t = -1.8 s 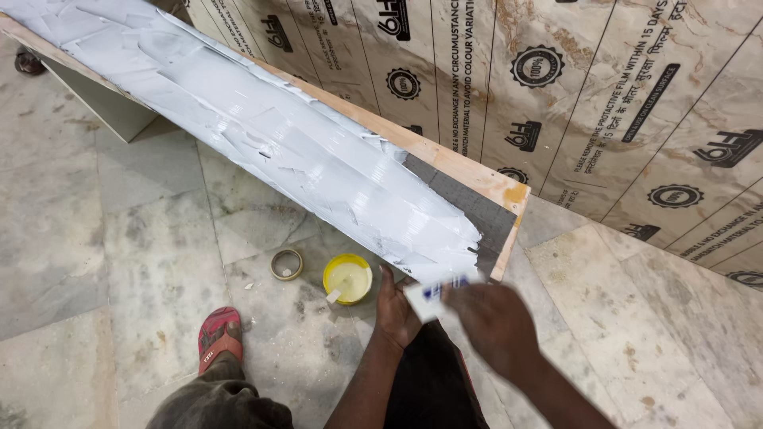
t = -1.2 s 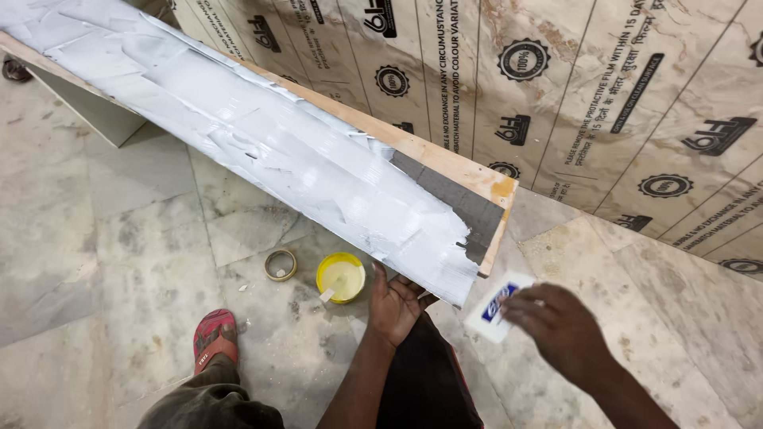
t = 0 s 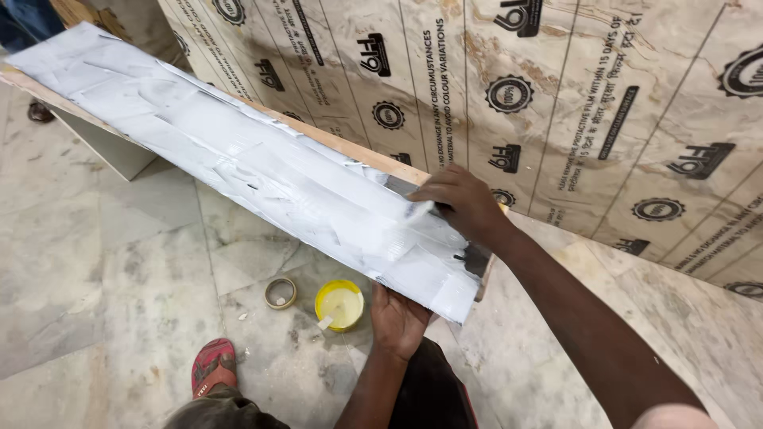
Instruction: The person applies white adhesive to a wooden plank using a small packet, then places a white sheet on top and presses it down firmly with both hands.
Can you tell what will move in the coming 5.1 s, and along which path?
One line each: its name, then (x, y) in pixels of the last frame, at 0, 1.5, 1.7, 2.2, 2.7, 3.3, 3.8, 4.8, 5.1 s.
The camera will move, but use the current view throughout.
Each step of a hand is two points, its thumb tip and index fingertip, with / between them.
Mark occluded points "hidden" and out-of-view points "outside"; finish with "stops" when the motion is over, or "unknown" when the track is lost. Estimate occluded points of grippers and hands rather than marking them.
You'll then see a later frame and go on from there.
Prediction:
white plastic glue spreader with blue logo: (421, 211) (486, 242) (525, 263) (446, 263) (479, 272) (472, 268) (502, 216) (497, 221) (587, 215)
long laminate sheet coated with white adhesive: (244, 157) (256, 164) (258, 159) (260, 164) (258, 163) (261, 164) (265, 164) (265, 164) (261, 173)
left hand: (374, 277)/(406, 258) (385, 256)/(423, 242) (390, 257)/(424, 244) (401, 257)/(431, 248) (403, 257)/(437, 243) (405, 259)/(437, 247) (400, 259)/(435, 244) (411, 261)/(443, 247) (407, 267)/(437, 253)
right hand: (433, 212)/(413, 199) (511, 253)/(502, 245) (560, 277)/(547, 266) (464, 280)/(451, 264) (509, 289)/(488, 269) (512, 275)/(490, 266) (524, 222)/(514, 213) (514, 219)/(506, 218) (611, 218)/(611, 209)

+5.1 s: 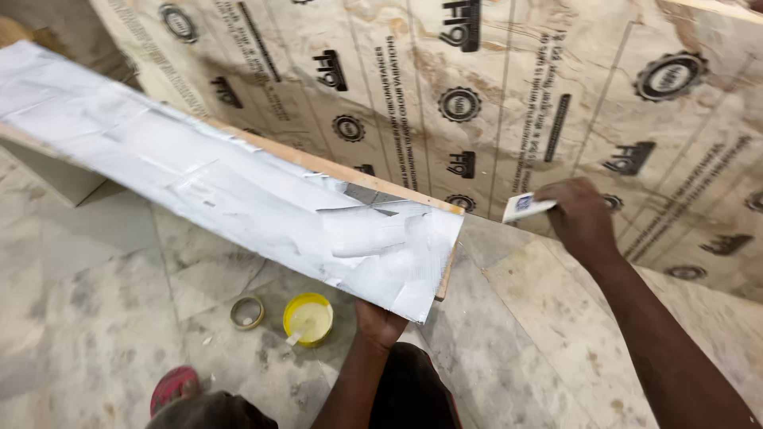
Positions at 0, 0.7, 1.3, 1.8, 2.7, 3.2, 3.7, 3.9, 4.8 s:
white plastic glue spreader with blue logo: (526, 206) (424, 151) (199, 95) (250, 136) (310, 149) (398, 160) (411, 173) (332, 185) (373, 185)
long laminate sheet coated with white adhesive: (219, 181) (209, 177) (188, 165) (189, 164) (211, 175) (214, 173) hidden hidden hidden
left hand: (368, 266)/(396, 251) (281, 237)/(306, 215) (260, 228)/(288, 210) (259, 224)/(288, 207) (269, 235)/(296, 220) (273, 238)/(301, 225) unknown
right hand: (546, 207)/(545, 199) (452, 165)/(434, 141) (198, 84)/(210, 78) (246, 118)/(258, 116) (310, 139)/(318, 123) (396, 152)/(409, 134) (410, 162)/(420, 145) (341, 172)/(346, 154) (367, 174)/(376, 170)

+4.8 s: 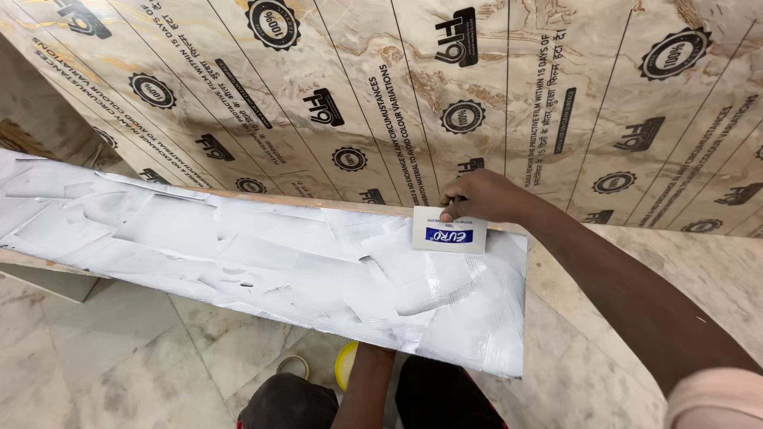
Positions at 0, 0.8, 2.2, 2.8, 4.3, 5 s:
white plastic glue spreader with blue logo: (449, 231) (462, 219) (537, 231) (565, 280) (554, 354) (532, 340)
right hand: (443, 223)/(446, 214) (461, 205)/(468, 198) (548, 222)/(552, 224) (586, 276)/(588, 279) (571, 355)/(563, 347) (552, 353)/(544, 344)

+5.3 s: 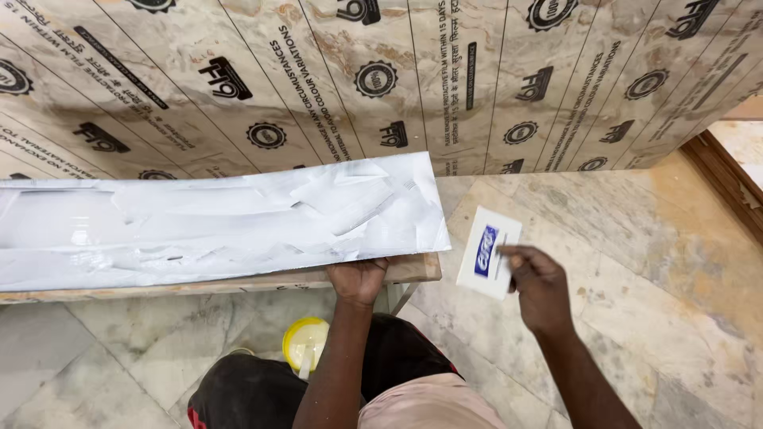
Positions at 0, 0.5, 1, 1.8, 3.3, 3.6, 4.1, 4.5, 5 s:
white plastic glue spreader with blue logo: (489, 253) (466, 182) (422, 180) (374, 178) (321, 192) (205, 181) (57, 142) (380, 187) (369, 194)
long laminate sheet coated with white adhesive: (179, 229) (261, 217) (224, 221) outside stops
left hand: (325, 236)/(352, 219) (325, 226)/(351, 205) (359, 249)/(367, 230) (319, 318)/(336, 318) (41, 292)/(53, 278) (22, 283)/(34, 272) (19, 272)/(11, 265) (226, 302)/(235, 296) (326, 346)/(333, 333)
right hand: (512, 259)/(500, 252) (484, 205)/(492, 201) (423, 229)/(427, 226) (378, 195)/(389, 192) (325, 199)/(330, 189) (203, 176)/(210, 168) (71, 153)/(84, 144) (377, 189)/(392, 184) (275, 224)/(282, 221)

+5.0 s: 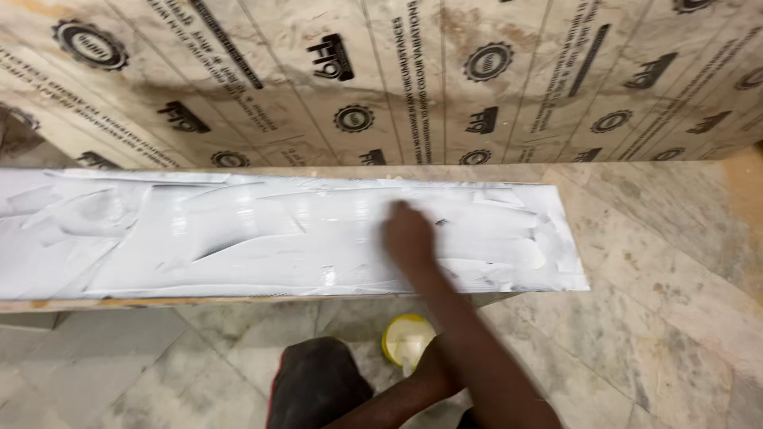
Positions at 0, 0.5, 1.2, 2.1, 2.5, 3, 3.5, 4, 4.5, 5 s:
white plastic glue spreader with blue logo: (511, 196) (498, 203) (470, 222) hidden hidden (127, 172) outside (118, 230) (207, 277) (273, 289)
left hand: (486, 361)/(487, 346) (396, 345)/(396, 340) (321, 348)/(325, 342) (206, 335)/(208, 335) (166, 331)/(170, 334) (179, 338)/(186, 340) (208, 338)/(212, 329) (238, 355)/(241, 359) (308, 393)/(315, 383) (303, 410)/(309, 402)
right hand: (392, 223)/(397, 219) (500, 211)/(506, 215) (473, 239)/(474, 232) (261, 179)/(264, 178) (101, 196)/(90, 177) (145, 195)/(153, 190) outside (139, 258)/(115, 234) (209, 316)/(201, 288) (267, 320)/(264, 292)

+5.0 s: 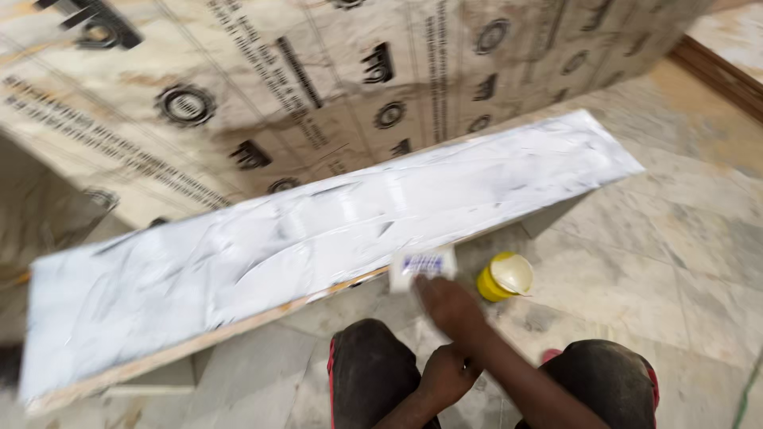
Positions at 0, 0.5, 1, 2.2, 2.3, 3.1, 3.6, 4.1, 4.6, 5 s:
white plastic glue spreader with blue logo: (422, 267) (573, 248) (566, 287) (700, 204) (650, 202) outside outside hidden hidden hidden
long laminate sheet coated with white adhesive: (334, 232) (334, 232) (334, 232) (334, 232) (334, 232) (334, 232) (334, 232) (334, 232) (412, 196) (415, 200)
left hand: (480, 364)/(477, 359) (470, 341)/(470, 344) (461, 316)/(458, 319) (544, 286)/(540, 285) (577, 259)/(569, 256) outside outside (404, 179)/(391, 124) (395, 245)/(359, 203) (485, 252)/(453, 233)
right hand: (427, 295)/(416, 272) (594, 259)/(590, 253) (581, 291)/(580, 292) (707, 219)/(709, 210) (662, 216)/(661, 206) (613, 187)/(604, 187) (508, 126)/(496, 131) (552, 132)/(560, 113) (648, 170)/(641, 167) (664, 172)/(656, 163)

